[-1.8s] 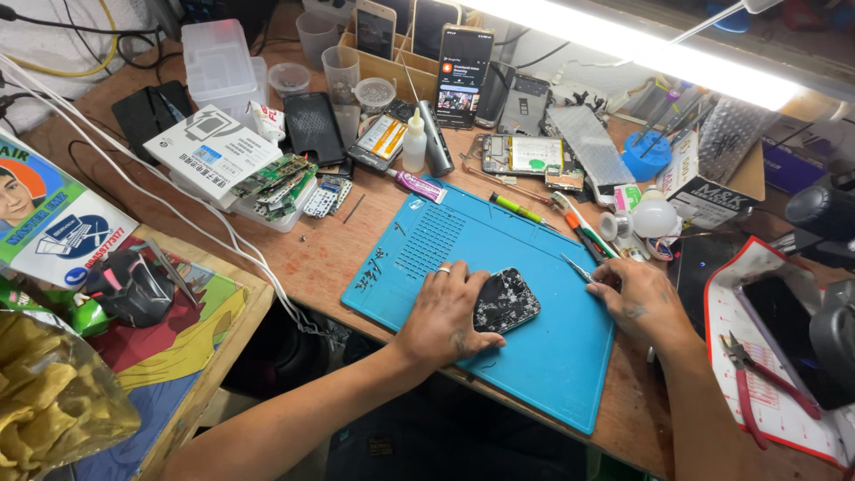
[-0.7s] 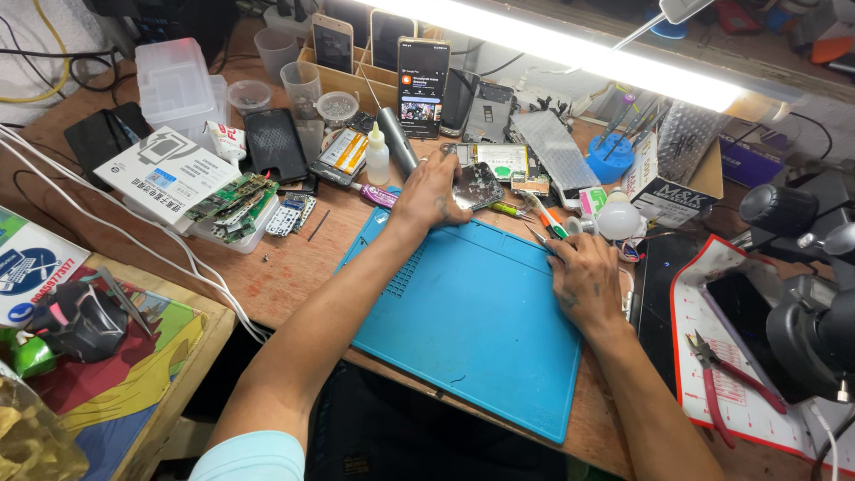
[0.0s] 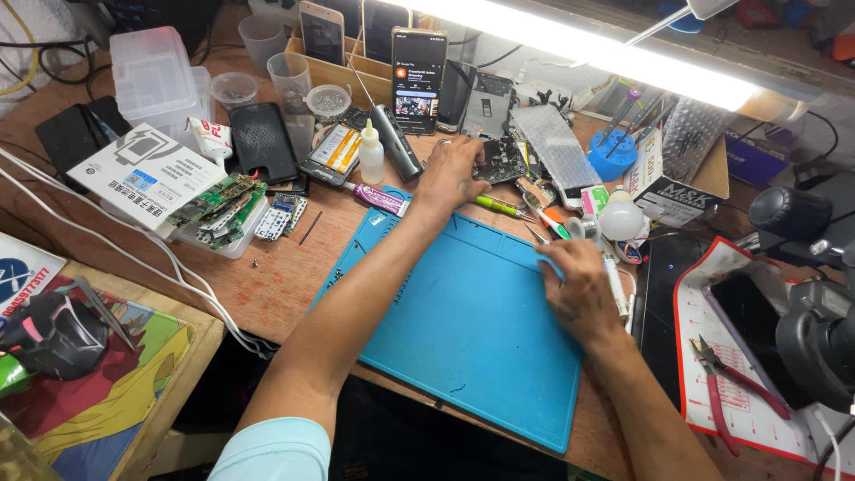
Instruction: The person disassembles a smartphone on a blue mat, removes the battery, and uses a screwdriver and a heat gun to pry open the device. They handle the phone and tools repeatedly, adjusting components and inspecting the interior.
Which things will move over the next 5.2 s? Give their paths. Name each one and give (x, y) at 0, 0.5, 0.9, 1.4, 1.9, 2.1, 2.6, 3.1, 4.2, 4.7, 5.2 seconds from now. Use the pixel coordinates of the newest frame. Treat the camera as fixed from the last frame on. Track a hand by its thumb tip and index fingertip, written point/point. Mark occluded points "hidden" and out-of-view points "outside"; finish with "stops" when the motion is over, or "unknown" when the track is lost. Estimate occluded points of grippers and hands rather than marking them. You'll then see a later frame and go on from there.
smartphone with shattered black screen: (490, 160) (473, 164) stops
blue silicone repair mat: (461, 314) (461, 314) (461, 314) (461, 314) (461, 314) (461, 314) (461, 317) (462, 316) (455, 322) (465, 316) (453, 350)
purple glue tube: (381, 199) (381, 199) (381, 199) (355, 192) (342, 213) stops
left hand: (488, 186)/(481, 156) (334, 251)/(339, 245) (344, 228)/(349, 216) (351, 202)/(344, 205) (322, 251)/(316, 254) (315, 299)/(307, 288) (321, 342)/(305, 312) (309, 337)/(308, 316) (288, 337)/(287, 318) (381, 410)/(380, 384) (353, 389)/(338, 376)
right hand: (539, 264)/(536, 249) (543, 272)/(545, 253) (542, 277)/(544, 258) (545, 275)/(543, 256) (486, 246)/(483, 234) (473, 235)/(475, 222) (472, 232)/(475, 227) (471, 222)/(473, 219) (360, 258)/(358, 255) (471, 255)/(485, 227) (471, 279)/(481, 257)

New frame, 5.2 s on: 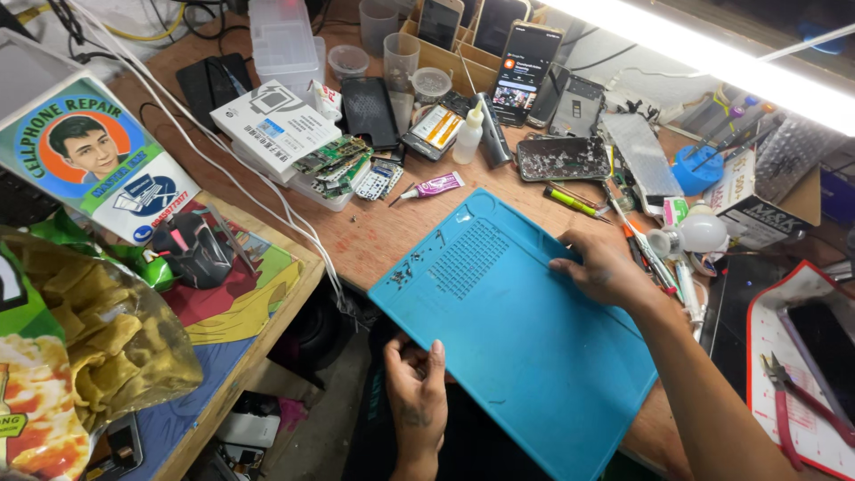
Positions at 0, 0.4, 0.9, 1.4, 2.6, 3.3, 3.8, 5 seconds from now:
blue silicone repair mat: (518, 331) (531, 375) outside outside outside outside (570, 430) (516, 292)
left hand: (442, 342)/(422, 331) (436, 353)/(421, 317) (535, 461)/(530, 412) outside outside/(730, 466) outside (504, 449)/(486, 298) (457, 249)/(470, 234)
right hand: (551, 265)/(561, 247) (583, 325)/(585, 304) outside outside outside outside (683, 456)/(638, 410) (445, 430)/(424, 374)

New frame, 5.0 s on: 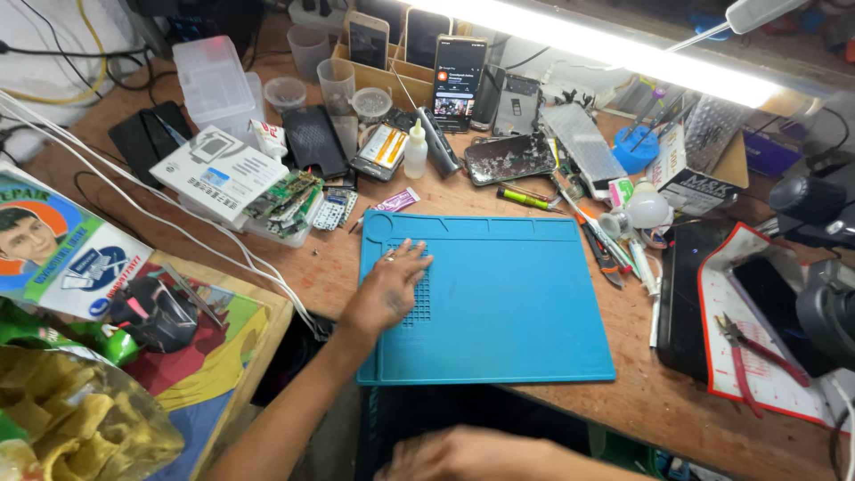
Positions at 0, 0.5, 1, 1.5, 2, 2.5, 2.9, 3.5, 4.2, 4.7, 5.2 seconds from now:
blue silicone repair mat: (484, 299) (478, 299) (478, 299) (478, 299) (473, 295) (474, 295) (480, 303) (499, 299) (494, 365) (454, 347) (498, 326)
left hand: (420, 268)/(430, 250) (409, 270)/(415, 237) (488, 355)/(533, 316) (386, 258)/(394, 228) (347, 266)/(356, 231) (346, 262)/(355, 228) (370, 260)/(357, 236) (405, 250)/(400, 249) (403, 409)/(401, 384) (291, 384)/(282, 356) (366, 380)/(389, 368)
right hand: (425, 459)/(398, 406) (483, 308)/(474, 278) (542, 300)/(501, 242) (522, 290)/(544, 254) (417, 296)/(432, 240) (392, 337)/(401, 282) (479, 314)/(502, 261) (492, 360)/(523, 303) (509, 351)/(503, 230) (728, 363)/(724, 333) (604, 402)/(581, 376)

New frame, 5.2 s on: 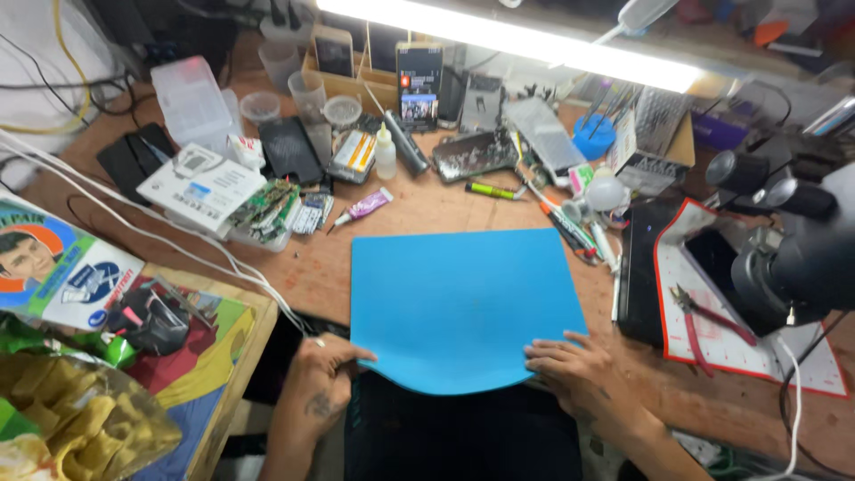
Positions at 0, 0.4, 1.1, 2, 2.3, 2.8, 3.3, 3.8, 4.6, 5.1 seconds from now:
blue silicone repair mat: (464, 307) (522, 314) (466, 297) (440, 287) (439, 292) (444, 286) stops
silver precision screwdriver with red cap: hidden hidden hidden hidden hidden (546, 267) (524, 258) stops
left hand: (347, 366)/(368, 353) (340, 331)/(344, 323) (395, 251)/(387, 225) (479, 373)/(485, 314) (487, 382)/(498, 342) (509, 373)/(513, 330) (630, 317)/(617, 266) (633, 347)/(650, 294) (586, 306)/(591, 246) (469, 181)/(468, 167)
right hand: (563, 368)/(540, 346) (657, 314)/(653, 302) (488, 261)/(494, 224) (569, 263)/(572, 232) (561, 272)/(564, 246) (568, 279)/(576, 267) (680, 356)/(614, 290) (692, 288)/(611, 246) (622, 257)/(555, 224) (522, 260)/(525, 242)

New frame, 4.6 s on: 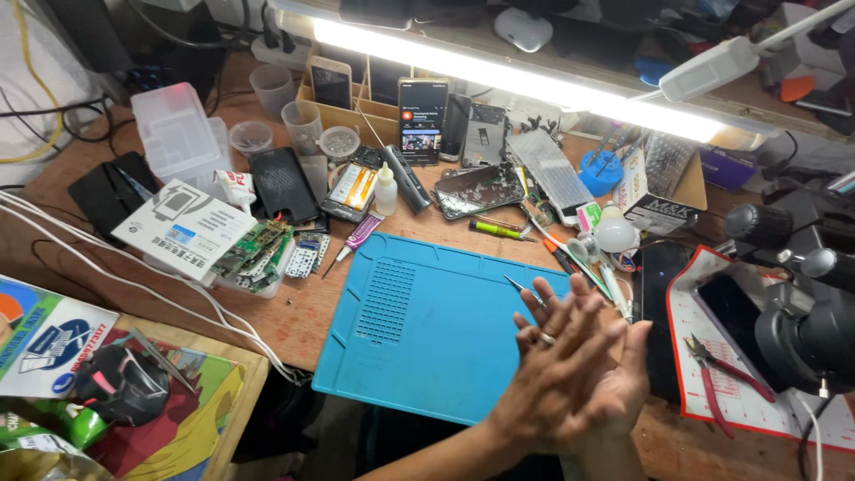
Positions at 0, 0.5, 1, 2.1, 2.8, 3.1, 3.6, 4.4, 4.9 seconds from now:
smartphone with shattered black screen: (478, 190) (478, 190) (493, 187) (435, 307) (473, 337) (474, 347) (448, 336) stops
left hand: (621, 400)/(621, 324) (480, 233)/(478, 218) (481, 216)/(476, 169) (456, 306)/(437, 303) (484, 384)/(460, 307) (477, 386)/(471, 316) (462, 376)/(441, 308) (470, 370)/(436, 305) (468, 369)/(436, 305)
right hand: (651, 332)/(574, 286) (535, 319)/(538, 296) (532, 304)/(539, 294) (500, 368)/(491, 319) (512, 320)/(496, 319) (507, 325)/(491, 317) (617, 160)/(620, 147) (432, 166)/(444, 143) (424, 163)/(443, 147)

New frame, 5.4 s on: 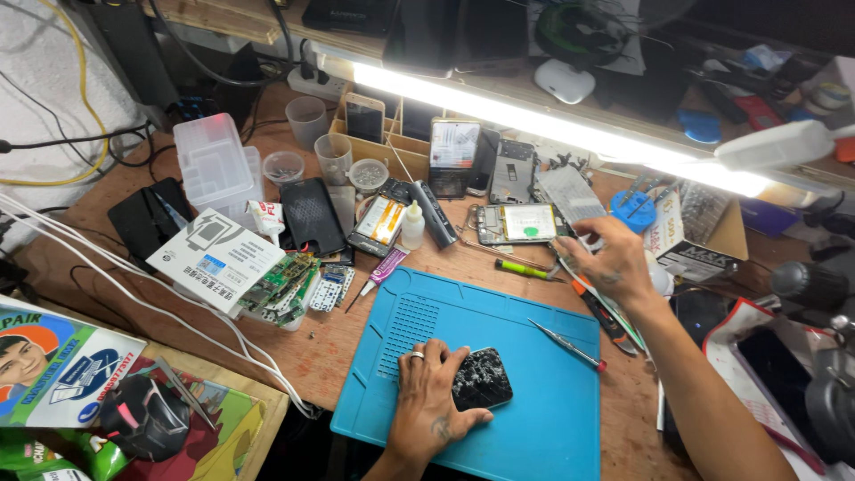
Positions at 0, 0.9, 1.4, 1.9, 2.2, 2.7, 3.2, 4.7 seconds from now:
silver precision screwdriver with yellow cap: hidden hidden hidden hidden (685, 266) (562, 375) (567, 369) (566, 394)
left hand: (491, 423)/(463, 351) (499, 415)/(469, 342) (498, 417)/(468, 341) (496, 417)/(468, 349) (494, 420)/(469, 350) (516, 419)/(486, 347) (512, 423)/(487, 344) (507, 431)/(497, 355)
right hand: (563, 241)/(575, 229) (707, 174)/(715, 161) (674, 144)/(696, 129) (759, 157)/(789, 146) (703, 261)/(718, 251) (575, 386)/(573, 369) (572, 378)/(564, 361) (568, 402)/(567, 393)

